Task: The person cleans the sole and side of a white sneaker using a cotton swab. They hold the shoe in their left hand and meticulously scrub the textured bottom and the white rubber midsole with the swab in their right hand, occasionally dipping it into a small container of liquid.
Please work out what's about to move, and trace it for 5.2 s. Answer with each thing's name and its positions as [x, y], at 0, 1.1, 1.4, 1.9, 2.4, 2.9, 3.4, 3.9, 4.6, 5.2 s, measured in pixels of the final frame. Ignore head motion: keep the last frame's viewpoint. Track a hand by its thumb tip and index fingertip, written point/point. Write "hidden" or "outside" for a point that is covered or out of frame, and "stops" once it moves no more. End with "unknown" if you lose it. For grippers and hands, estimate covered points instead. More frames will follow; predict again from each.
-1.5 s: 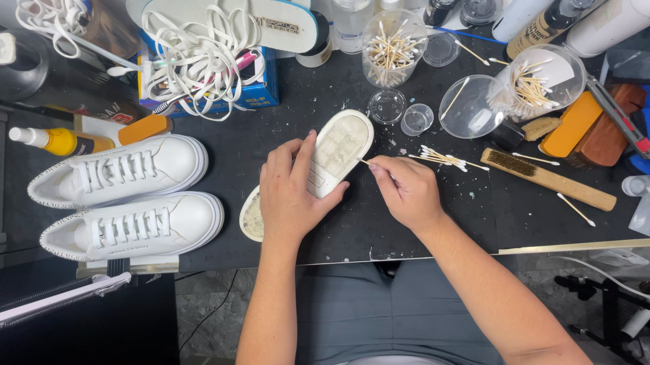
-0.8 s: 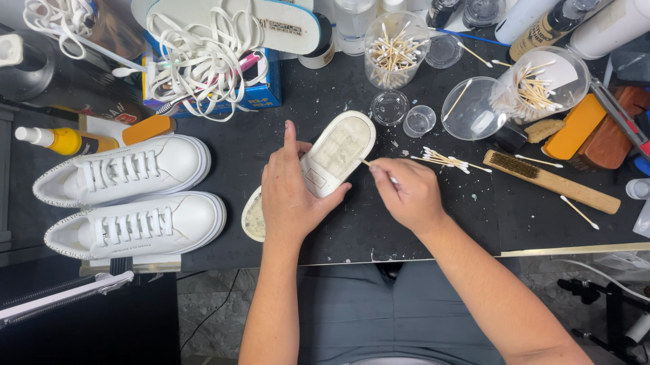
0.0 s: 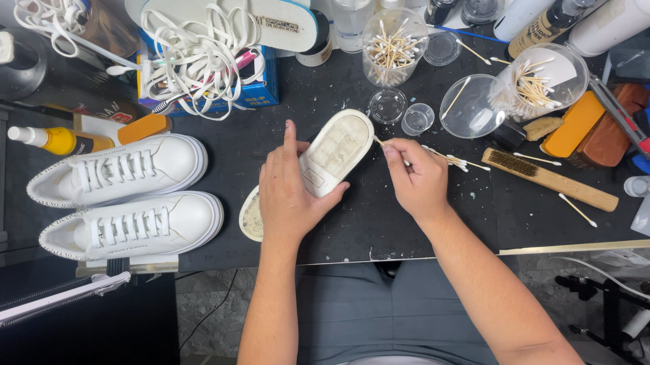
wooden cotton swab: [391, 152] [463, 98] [444, 111] [433, 114] [401, 150] [392, 155] [391, 154] [373, 178] [380, 183] [376, 161]
left hand: [345, 189]/[287, 122] [346, 189]/[300, 126] [348, 189]/[301, 126] [347, 188]/[305, 126] [345, 191]/[303, 129] [345, 188]/[305, 129] [345, 189]/[310, 133] stops
right hand: [390, 147]/[388, 145] [466, 104]/[467, 107] [442, 102]/[448, 102] [423, 118]/[428, 112] [405, 153]/[406, 147] [391, 153]/[391, 148] [385, 154]/[382, 147] [370, 177]/[368, 174] [381, 187]/[378, 184] [376, 157]/[374, 154]

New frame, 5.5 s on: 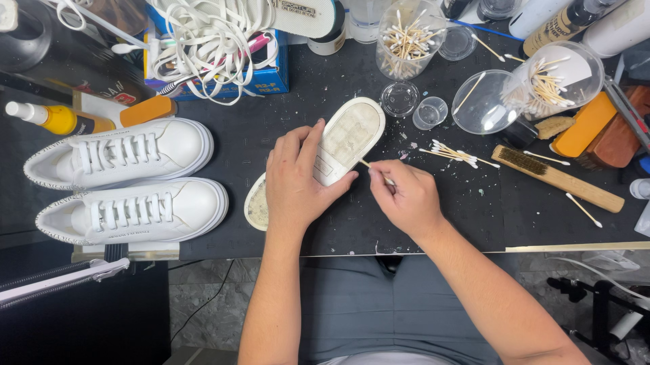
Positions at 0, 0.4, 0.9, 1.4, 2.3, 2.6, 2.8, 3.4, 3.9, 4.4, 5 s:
wooden cotton swab: [378, 171] [377, 171] [382, 169] [375, 171] [367, 170] [362, 175] [366, 172] [357, 181] [363, 177] [367, 174] [379, 169]
left hand: [354, 179]/[322, 122] [353, 179]/[321, 122] [354, 179]/[322, 121] [353, 180]/[321, 122] [315, 175]/[307, 116] [314, 176]/[307, 117] [314, 175]/[307, 116] [316, 174]/[307, 116] [318, 173]/[310, 117] stops
right hand: [373, 169]/[375, 164] [374, 169]/[376, 166] [377, 167]/[377, 163] [373, 171]/[374, 166] [367, 180]/[368, 174] [363, 181]/[363, 174] [366, 182]/[366, 174] [363, 185]/[361, 175] [364, 182]/[365, 177] [365, 182]/[366, 177] [373, 174]/[374, 168]

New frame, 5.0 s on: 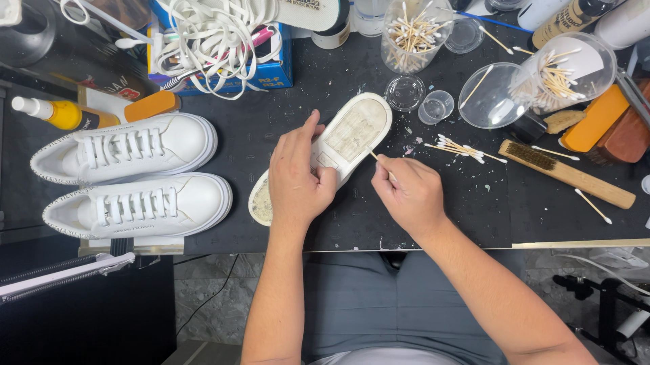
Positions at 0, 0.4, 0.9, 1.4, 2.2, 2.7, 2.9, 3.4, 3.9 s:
black sneaker with white sole: [322, 157] [322, 157] [324, 156] [345, 189] [341, 195] [340, 191] [339, 189] [349, 166] [332, 180]
wooden cotton swab: [382, 164] [373, 174] [414, 168] hidden hidden hidden hidden hidden hidden
left hand: [320, 168]/[315, 114] [321, 167]/[319, 113] [350, 178]/[327, 107] [350, 213]/[365, 150] [387, 193]/[366, 147] [255, 195]/[258, 183] [261, 187]/[250, 169] [264, 139]/[253, 107] [244, 162]/[242, 124]
right hand: [375, 169]/[377, 163] [374, 176]/[376, 168] [411, 169]/[412, 163] [414, 184]/[419, 135] [411, 176]/[401, 145] [415, 170]/[401, 146] [414, 171]/[402, 146] [396, 223]/[418, 147] [387, 229]/[412, 152]

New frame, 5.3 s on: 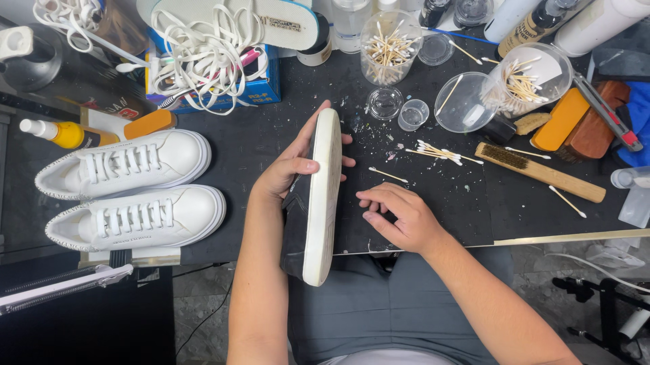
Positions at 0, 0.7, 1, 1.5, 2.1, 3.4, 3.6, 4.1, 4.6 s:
wooden cotton swab: [388, 175] [377, 167] [399, 41] hidden hidden hidden hidden hidden hidden
wooden cotton swab: hidden hidden hidden hidden [437, 151] [366, 174] [363, 169] [357, 166] [357, 166]
left hand: [315, 171]/[326, 102] [322, 168]/[327, 112] [318, 171]/[325, 118] stops
right hand: [366, 213]/[360, 193] [389, 175]/[393, 174] [407, 63]/[416, 64] [443, 134]/[440, 125] [444, 160]/[448, 151] [375, 177]/[373, 170] [371, 169]/[371, 164] [350, 172]/[347, 165] [349, 170]/[347, 166]

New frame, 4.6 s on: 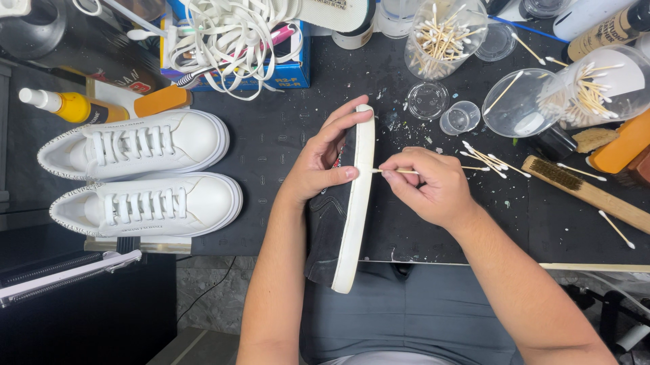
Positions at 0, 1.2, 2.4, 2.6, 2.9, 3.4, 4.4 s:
wooden cotton swab: [397, 171] [396, 176] [389, 194] [394, 184] [392, 186] stops
right hand: [387, 174]/[387, 170] [384, 176]/[386, 172] [381, 191]/[384, 191] [385, 183]/[386, 182] [383, 188]/[386, 187] [380, 186]/[385, 185] [383, 183]/[386, 180]

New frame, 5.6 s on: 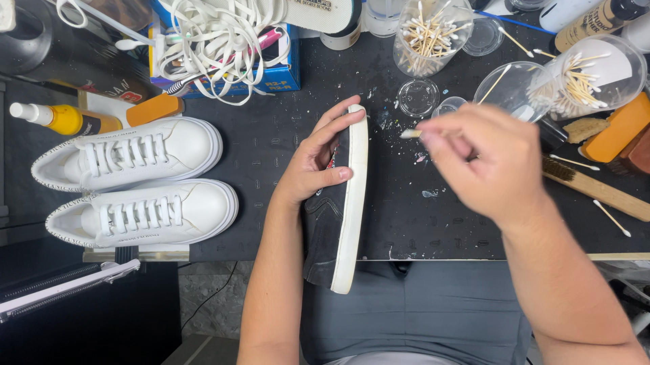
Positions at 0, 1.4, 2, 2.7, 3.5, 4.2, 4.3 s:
wooden cotton swab: [427, 133] [389, 173] [392, 167] [379, 191] [376, 198] [368, 220] [368, 212]
right hand: [434, 135]/[433, 129] [383, 170]/[382, 167] [386, 166]/[385, 162] [375, 188]/[382, 188] [372, 199]/[379, 200] [365, 219]/[371, 219] [366, 217]/[373, 216]

